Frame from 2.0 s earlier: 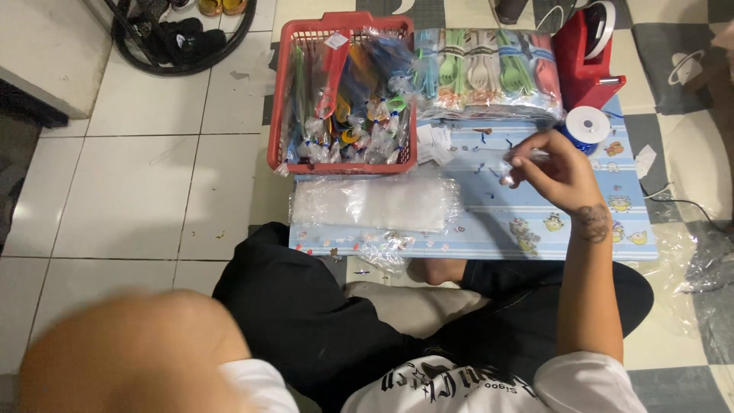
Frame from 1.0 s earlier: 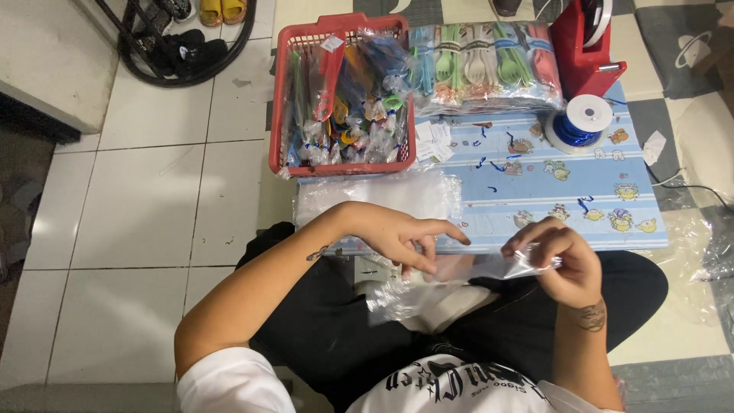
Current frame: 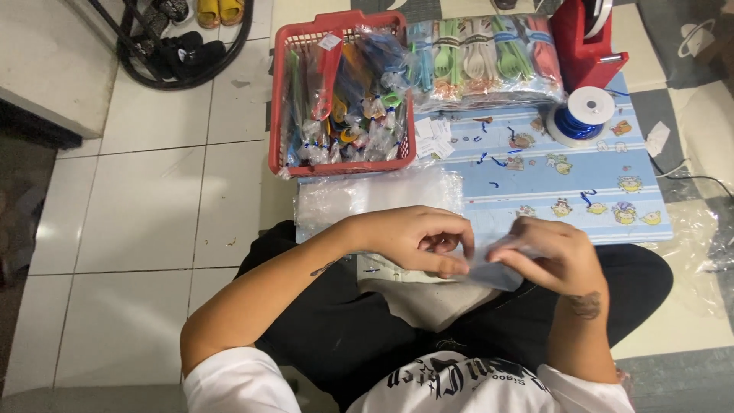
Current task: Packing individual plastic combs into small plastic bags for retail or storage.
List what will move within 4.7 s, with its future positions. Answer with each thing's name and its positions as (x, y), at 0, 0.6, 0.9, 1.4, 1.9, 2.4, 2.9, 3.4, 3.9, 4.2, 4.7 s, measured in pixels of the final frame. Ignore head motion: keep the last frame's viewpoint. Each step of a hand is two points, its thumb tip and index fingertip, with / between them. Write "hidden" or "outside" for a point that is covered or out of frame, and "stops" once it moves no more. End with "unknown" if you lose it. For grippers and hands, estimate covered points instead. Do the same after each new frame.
clear plastic bag: (487, 273) (474, 280) (474, 280) (442, 271) (426, 254) (430, 256) (433, 258) (414, 261) (401, 269) (391, 267) (377, 257)
yellow plastic comb: (347, 134) (347, 134) (347, 134) (347, 134) (345, 139) (344, 142) (353, 175) (338, 165) (351, 169) (357, 158) (336, 154)
left hand: (459, 274)/(461, 260) (462, 237)/(484, 206) (459, 234)/(466, 227) (454, 247)/(458, 241) (332, 143)/(339, 142) (334, 149)/(340, 142) (349, 188)/(344, 176) (289, 92)/(296, 94) (362, 140)/(345, 109) (367, 122)/(353, 108) (342, 109)/(330, 93)
right hand: (493, 262)/(497, 257) (477, 232)/(486, 237) (483, 226)/(481, 217) (466, 263)/(468, 258) (476, 256)/(475, 252) (482, 257)/(482, 255) (486, 258)/(484, 256) (461, 271)/(458, 265) (440, 279)/(438, 275) (428, 275)/(421, 269) (398, 256)/(394, 246)

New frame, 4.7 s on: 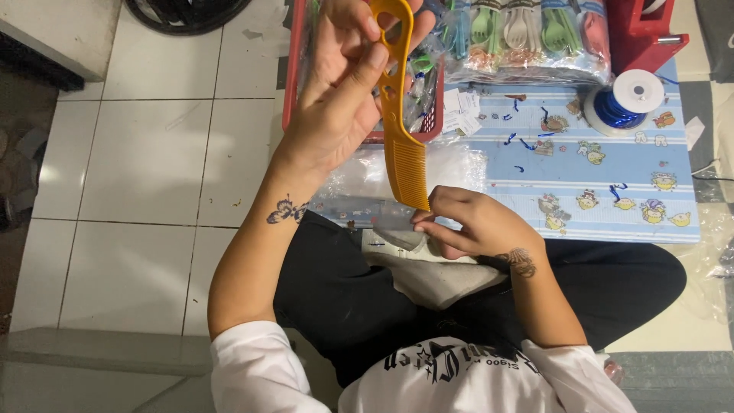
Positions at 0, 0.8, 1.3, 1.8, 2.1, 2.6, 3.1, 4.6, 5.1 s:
clear plastic bag: (399, 232) (429, 209) (463, 205) (439, 174) (429, 177) (431, 183) (426, 184) (478, 220) (471, 234)
yellow plastic comb: (397, 112) (452, 154) (455, 205) (423, 189) (414, 190) (414, 197) (415, 191) (491, 248) (479, 251)
small white paper label: hidden hidden hidden hidden hidden (532, 94) (500, 128) hidden hidden
left hand: (386, 57)/(376, 35) (458, 121)/(463, 109) (457, 212)/(469, 172) (423, 162)/(443, 126) (424, 163)/(445, 132) (432, 173)/(446, 147) (436, 171)/(443, 151) (450, 231)/(456, 219) (463, 229)/(464, 222)
right hand: (422, 233)/(418, 222) (460, 202)/(470, 190) (511, 179)/(523, 168) (471, 133)/(468, 108) (463, 126)/(456, 101) (543, 88)/(538, 81) (515, 133)/(536, 118) (502, 204)/(530, 179) (502, 221)/(506, 215)

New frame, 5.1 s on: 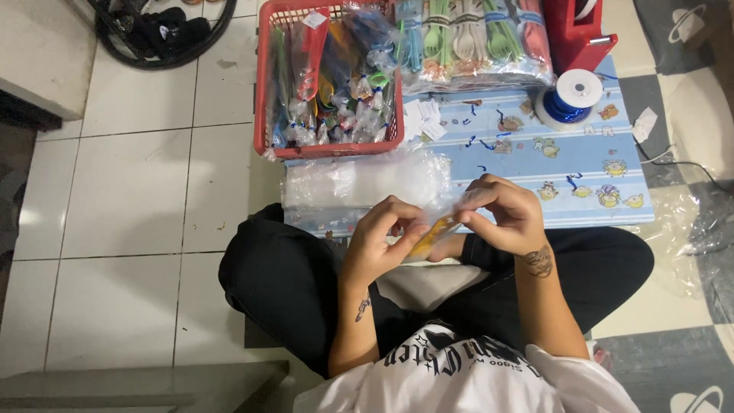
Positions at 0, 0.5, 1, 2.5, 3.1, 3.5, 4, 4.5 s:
clear plastic bag: (434, 229) (405, 226) (405, 229) (399, 235) (402, 238) (405, 214) (407, 220) (410, 231)
yellow plastic comb: (430, 236) (401, 239) (401, 243) (390, 257) (405, 266) hidden hidden hidden
left hand: (425, 225)/(425, 218) (402, 213)/(399, 217) (403, 211)/(395, 216) (405, 214)/(405, 212) (416, 224)/(407, 222) (410, 220)/(408, 219) (404, 217)/(401, 222) (403, 223)/(414, 213)
right hand: (460, 215)/(463, 210) (423, 212)/(428, 211) (421, 208)/(418, 204) (417, 205)/(426, 205) (415, 212)/(413, 212) (419, 210)/(420, 192) (419, 212)/(417, 203) (418, 215)/(414, 214)

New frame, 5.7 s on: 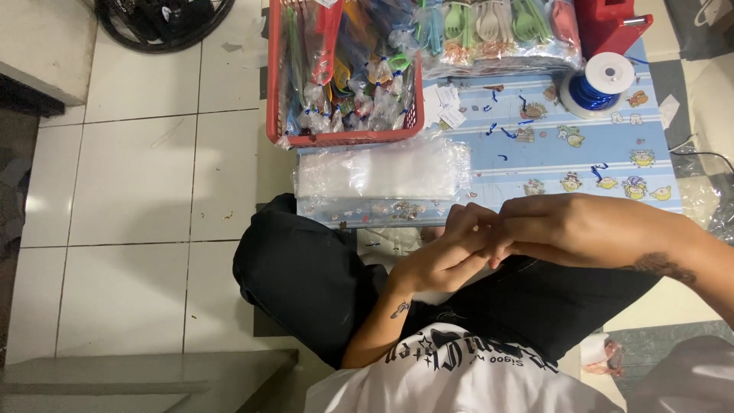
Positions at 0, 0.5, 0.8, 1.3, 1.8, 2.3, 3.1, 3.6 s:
clear plastic bag: hidden hidden hidden (448, 238) (467, 243) (466, 242) (453, 245) (449, 247)
yellow plastic comb: hidden hidden hidden (447, 241) (464, 252) (461, 253) (450, 252) (447, 254)
small white paper label: hidden hidden hidden (447, 263) hidden hidden (438, 278) (435, 281)
blue twist tie: (508, 133) (508, 133) (508, 133) (508, 133) (508, 133) (508, 133) (510, 153) (506, 155)
left hand: (489, 257)/(500, 257) (484, 248)/(494, 243) (490, 249)/(499, 244) (446, 192)/(458, 200) (475, 226)/(477, 228) (474, 224)/(482, 227) (468, 213)/(477, 220) (460, 210)/(475, 218)
right hand: (519, 259)/(502, 254) (530, 263)/(488, 248) (542, 257)/(499, 238) (459, 186)/(453, 178) (543, 124)/(524, 112) (529, 124)/(519, 115) (528, 153)/(523, 137) (516, 161)/(521, 157)

